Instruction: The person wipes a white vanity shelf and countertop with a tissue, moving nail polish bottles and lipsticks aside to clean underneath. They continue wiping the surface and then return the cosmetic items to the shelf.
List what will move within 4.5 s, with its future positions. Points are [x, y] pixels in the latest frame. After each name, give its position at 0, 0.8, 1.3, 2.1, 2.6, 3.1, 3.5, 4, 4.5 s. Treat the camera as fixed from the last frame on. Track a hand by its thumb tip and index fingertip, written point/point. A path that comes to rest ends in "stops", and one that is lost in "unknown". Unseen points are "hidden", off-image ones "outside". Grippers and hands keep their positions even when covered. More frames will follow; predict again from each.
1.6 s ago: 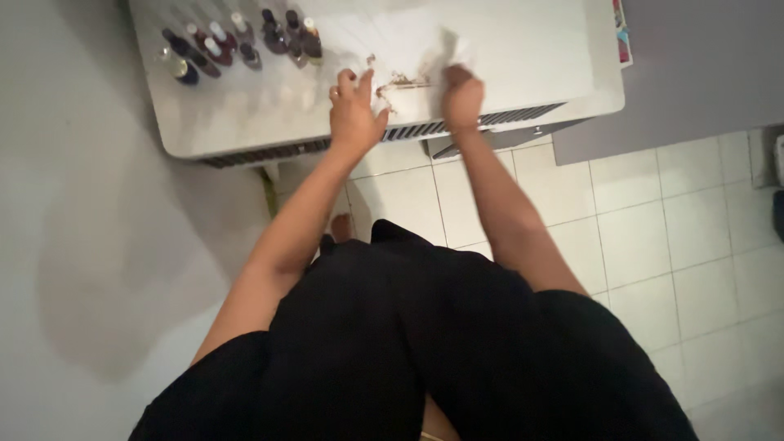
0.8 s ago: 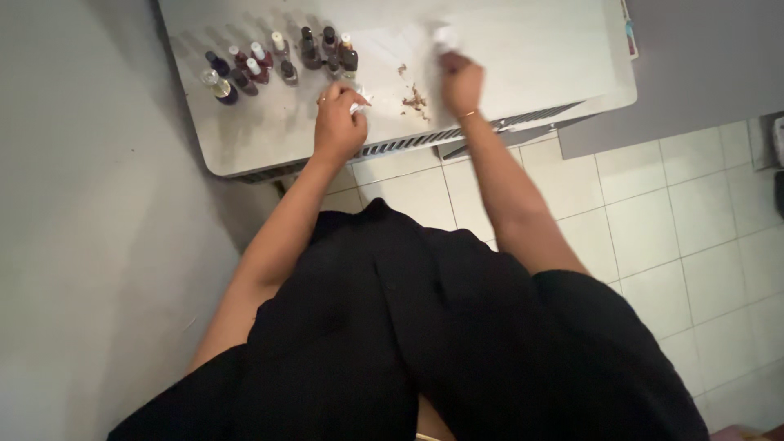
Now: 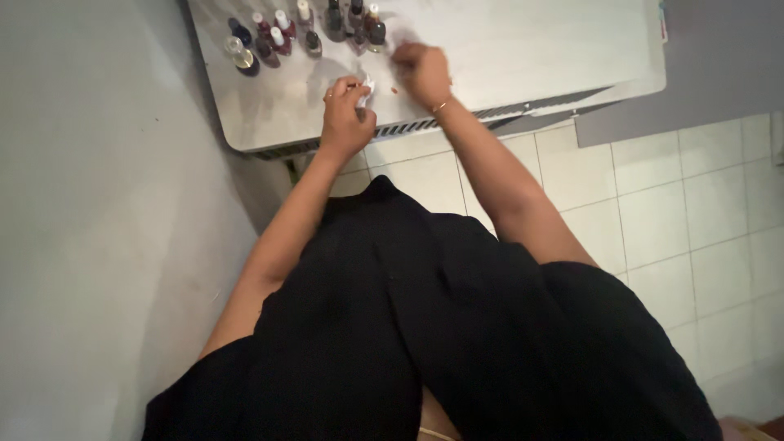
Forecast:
crumpled white wiping tissue: [399, 40] [394, 75] [389, 73] [380, 82] [374, 75] [375, 80] [372, 82] [412, 63] [474, 78]
crumpled white tissue: [365, 93] [364, 94] [362, 90] [346, 93] [337, 82] [329, 77] [332, 72] [325, 72] [447, 77]
left hand: [364, 112]/[367, 93] [363, 103]/[364, 89] [356, 103]/[353, 78] [344, 105]/[335, 82] [334, 94]/[319, 68] [328, 84]/[315, 63] [331, 86]/[316, 59] [329, 91]/[311, 64] [436, 83]/[430, 61]
right hand: [401, 71]/[395, 58] [409, 100]/[396, 88] [389, 94]/[380, 85] [385, 108]/[377, 92] [376, 103]/[363, 91] [377, 104]/[365, 99] [375, 105]/[365, 99] [417, 64]/[415, 56] [478, 81]/[469, 68]

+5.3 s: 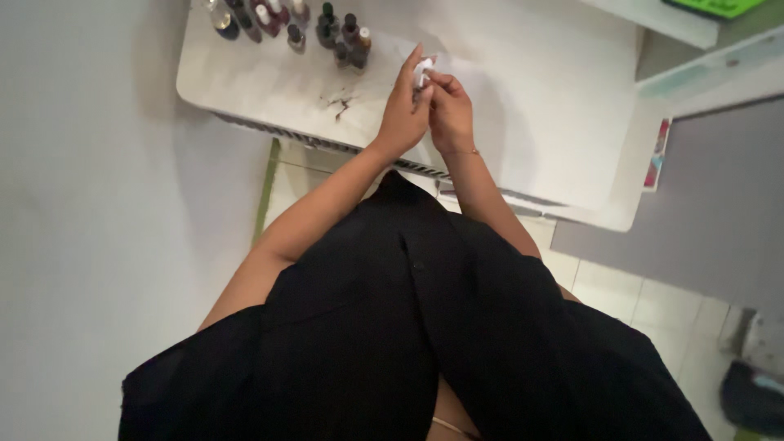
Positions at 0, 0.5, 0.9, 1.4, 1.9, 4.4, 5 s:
bunch of red and blue nail polish bottles: [241, 17] [241, 17] [241, 17] outside outside outside outside
bunch of dark nail polish bottles: [344, 39] [344, 39] outside outside outside outside outside
left hand: [430, 88]/[419, 44] [308, 51]/[298, 15] [264, 5]/outside outside outside outside outside
right hand: [431, 84]/[431, 74] [366, 60]/[385, 22] [337, 46]/outside [355, 6]/outside [354, 14]/outside outside outside

